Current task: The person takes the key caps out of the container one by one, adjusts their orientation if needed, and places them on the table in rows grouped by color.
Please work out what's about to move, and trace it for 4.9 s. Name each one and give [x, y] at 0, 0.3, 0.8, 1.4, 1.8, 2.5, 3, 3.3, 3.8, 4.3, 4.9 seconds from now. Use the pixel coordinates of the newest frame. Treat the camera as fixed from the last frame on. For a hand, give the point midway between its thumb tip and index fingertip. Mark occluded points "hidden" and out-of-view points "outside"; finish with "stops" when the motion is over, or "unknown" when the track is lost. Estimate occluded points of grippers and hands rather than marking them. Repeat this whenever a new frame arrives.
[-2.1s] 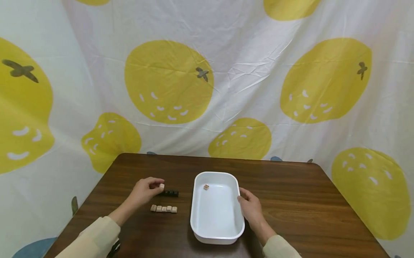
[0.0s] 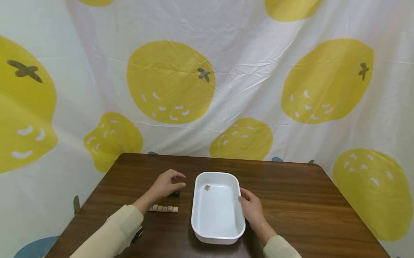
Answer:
beige key cap: [207, 187] [207, 187] [207, 187] [208, 189] [211, 184] [211, 177] [209, 176] [209, 177] [209, 176] [207, 174] [171, 179]
left hand: [188, 178] [209, 180] [211, 184] [210, 186] [213, 181] [214, 175] [212, 174] [212, 175] [211, 175] [210, 172] [177, 176]

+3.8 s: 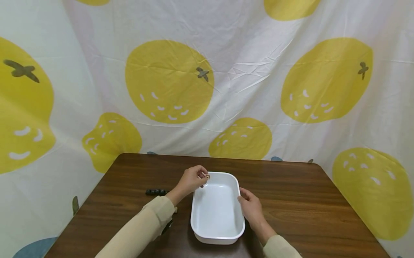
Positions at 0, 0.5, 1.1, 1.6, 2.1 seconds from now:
beige key cap: [208, 176] [206, 174] [170, 179] [143, 201] [144, 207]
left hand: [210, 175] [209, 172] [177, 176] [151, 196] [150, 204]

